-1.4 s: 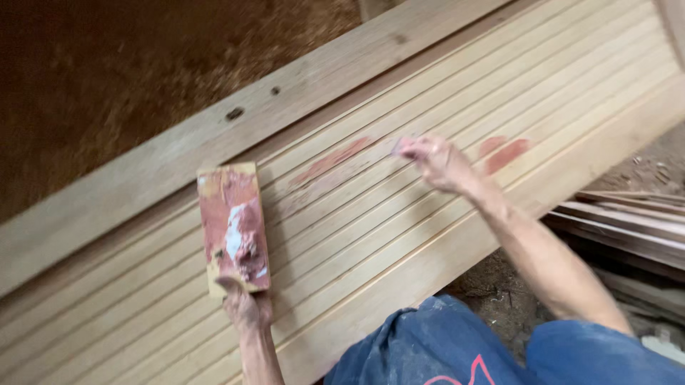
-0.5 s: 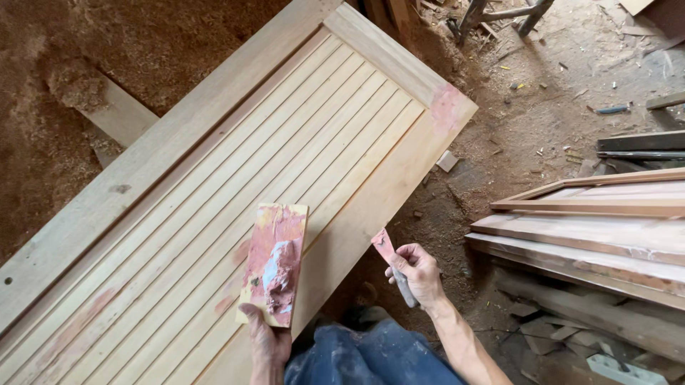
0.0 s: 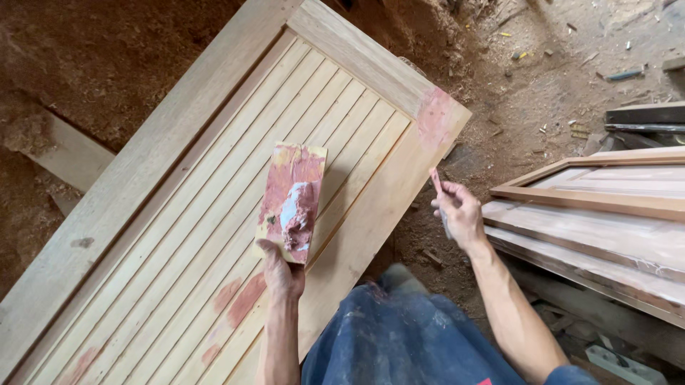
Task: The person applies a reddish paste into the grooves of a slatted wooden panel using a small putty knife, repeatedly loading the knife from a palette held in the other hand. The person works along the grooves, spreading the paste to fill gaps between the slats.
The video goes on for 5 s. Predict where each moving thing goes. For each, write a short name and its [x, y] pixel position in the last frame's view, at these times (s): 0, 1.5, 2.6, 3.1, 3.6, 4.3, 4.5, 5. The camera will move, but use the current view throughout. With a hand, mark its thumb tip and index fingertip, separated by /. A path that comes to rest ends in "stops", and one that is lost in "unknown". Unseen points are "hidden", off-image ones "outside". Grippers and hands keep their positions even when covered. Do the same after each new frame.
rectangular palette with paste: [292, 201] [320, 180] [244, 157] stops
small putty knife: [440, 196] [437, 148] [325, 72] [322, 71] [337, 61] [337, 56] [330, 66] [312, 72]
left hand: [256, 242]/[274, 225] [288, 215]/[307, 213] [224, 204]/[245, 204] [225, 201]/[243, 202] stops
right hand: [439, 194]/[438, 186] [432, 145]/[431, 136] [329, 86]/[322, 69] [331, 82]/[323, 70] [342, 73]/[338, 60] [336, 67]/[334, 54] [332, 73]/[329, 62] [315, 84]/[310, 69]

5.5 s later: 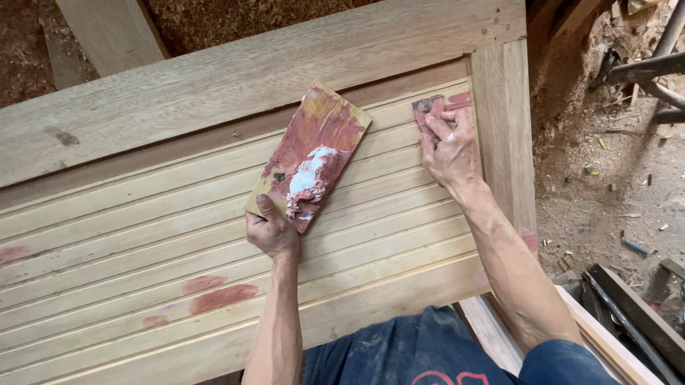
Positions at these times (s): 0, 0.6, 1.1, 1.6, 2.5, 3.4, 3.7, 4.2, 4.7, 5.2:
rectangular palette with paste: [310, 158] [312, 159] [315, 157] [319, 159] [323, 155] [290, 149] [293, 149] [272, 151] [261, 146] [262, 147]
small putty knife: [431, 120] [435, 120] [462, 125] [463, 125] [459, 118] [433, 125] [414, 133] [444, 112] [405, 113] [436, 100]
left hand: [263, 196]/[270, 199] [267, 196]/[272, 198] [267, 194]/[273, 194] [262, 197]/[278, 199] [269, 196]/[284, 198] [240, 203]/[262, 195] [244, 203]/[263, 190] [222, 202]/[245, 195] [210, 199]/[234, 186] [214, 199]/[235, 187]
right hand: [428, 139]/[432, 119] [429, 137]/[434, 117] [455, 133]/[460, 123] [459, 134]/[463, 120] [453, 121]/[464, 111] [427, 138]/[432, 121] [408, 148]/[412, 129] [436, 131]/[441, 111] [402, 100]/[407, 103] [433, 117]/[437, 95]

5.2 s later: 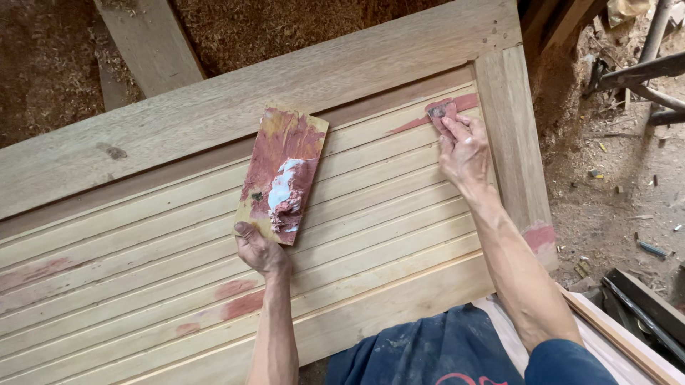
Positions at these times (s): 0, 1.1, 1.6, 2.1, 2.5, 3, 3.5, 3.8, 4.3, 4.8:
rectangular palette with paste: [281, 174] [282, 172] [282, 171] [286, 169] [307, 175] [326, 180] [353, 180] [354, 185] [330, 186] [333, 184]
small putty knife: [444, 122] [471, 125] [451, 127] [427, 158] [437, 217] [432, 198] [480, 189] [491, 191] [485, 182] [414, 209]
left hand: [238, 226]/[255, 214] [239, 222]/[258, 215] [238, 222]/[256, 211] [249, 221]/[262, 208] [280, 222]/[278, 208] [303, 227]/[298, 215] [337, 223]/[324, 213] [339, 222]/[326, 218] [303, 227]/[300, 216] [295, 223]/[299, 214]
right hand: [442, 137]/[445, 117] [469, 125]/[470, 120] [452, 116]/[457, 112] [416, 143]/[409, 131] [436, 231]/[438, 215] [429, 209]/[432, 196] [477, 196]/[477, 187] [490, 192]/[489, 183] [483, 178]/[489, 174] [416, 223]/[411, 207]

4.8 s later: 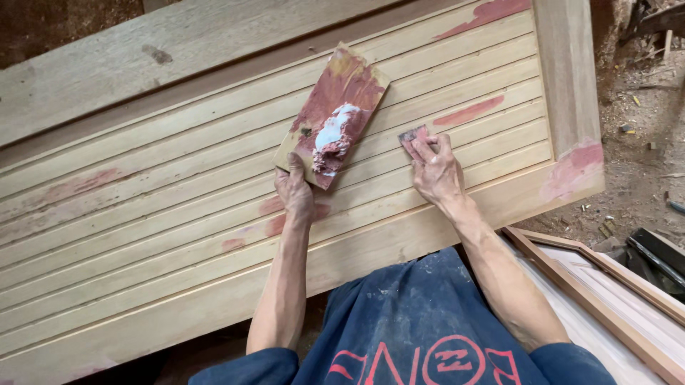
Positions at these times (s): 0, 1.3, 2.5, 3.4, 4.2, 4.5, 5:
rectangular palette with paste: [332, 115] [320, 116] [322, 111] [341, 103] [417, 127] [387, 138] [373, 186]
small putty knife: [418, 145] [430, 143] [503, 34] [490, 14] [431, 156] [422, 207] [444, 234]
left hand: [291, 155]/[297, 148] [281, 152]/[284, 148] [285, 144]/[287, 144] [301, 140]/[306, 139] [378, 151]/[390, 140] [337, 175]/[358, 164] [329, 214]/[338, 200]
right hand: [420, 161]/[415, 143] [434, 143]/[434, 148] [502, 53]/[504, 29] [483, 2]/[484, 6] [432, 175]/[435, 160] [423, 221]/[420, 209] [439, 247]/[448, 233]

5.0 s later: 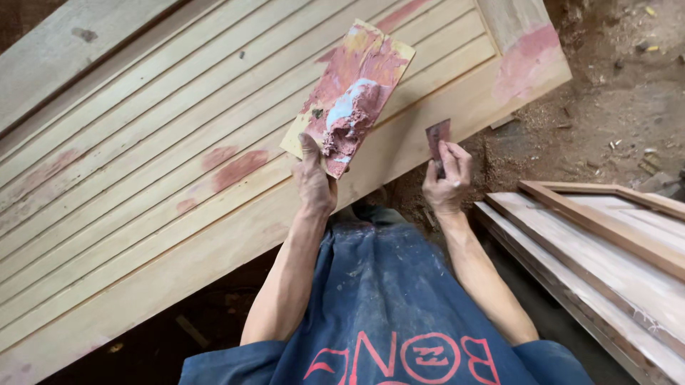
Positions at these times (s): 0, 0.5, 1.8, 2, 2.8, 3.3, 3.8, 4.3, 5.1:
rectangular palette with paste: [349, 98] [375, 126] [343, 121] [331, 121] [344, 83] [166, 71] [147, 77] [149, 73] [167, 67]
small putty knife: [440, 145] [439, 210] [461, 189] [489, 151] [377, 121] [357, 91] [332, 95] [333, 91] [348, 84]
left hand: [302, 137]/[314, 124] [330, 145]/[341, 139] [294, 150]/[304, 160] [284, 152]/[300, 147] [290, 114]/[316, 114] [109, 126]/[147, 110] [80, 130]/[119, 111] [87, 130]/[125, 111] [106, 119]/[141, 105]
right hand: [436, 162]/[444, 144] [437, 213]/[440, 198] [461, 190]/[474, 179] [484, 162]/[496, 137] [389, 140]/[376, 121] [356, 107]/[358, 85] [326, 109]/[334, 91] [331, 110]/[332, 93] [340, 83]/[337, 83]

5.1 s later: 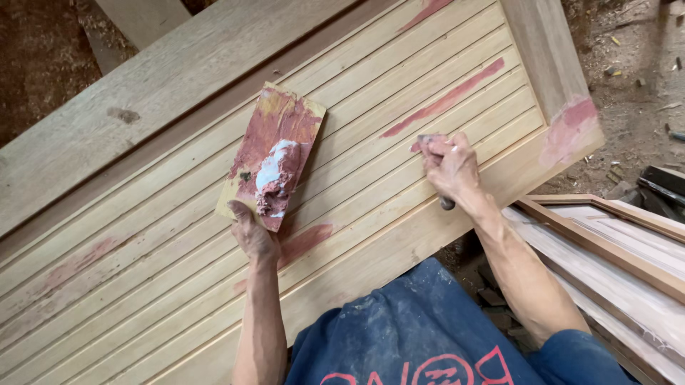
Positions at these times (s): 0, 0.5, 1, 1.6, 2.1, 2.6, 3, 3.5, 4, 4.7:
rectangular palette with paste: [272, 156] [275, 156] [274, 157] [276, 156] [284, 159] [289, 154] [283, 153] [280, 147] [275, 148] [292, 145]
small putty knife: [431, 157] [439, 127] [452, 107] [499, 76] [495, 96] outside outside [420, 32] outside [434, 26]
left hand: [229, 206]/[244, 188] [233, 204]/[246, 186] [235, 203]/[248, 187] [240, 199]/[248, 185] [249, 198]/[259, 189] [257, 194]/[265, 187] [248, 193]/[261, 188] [244, 182]/[260, 182] [240, 182]/[258, 182] [256, 185]/[274, 191]
right hand: [425, 157]/[421, 157] [441, 131]/[435, 124] [454, 119]/[450, 110] [503, 78]/[497, 72] [489, 87]/[485, 89] [476, 10]/outside outside [416, 15]/[417, 10] outside [430, 8]/[437, 18]

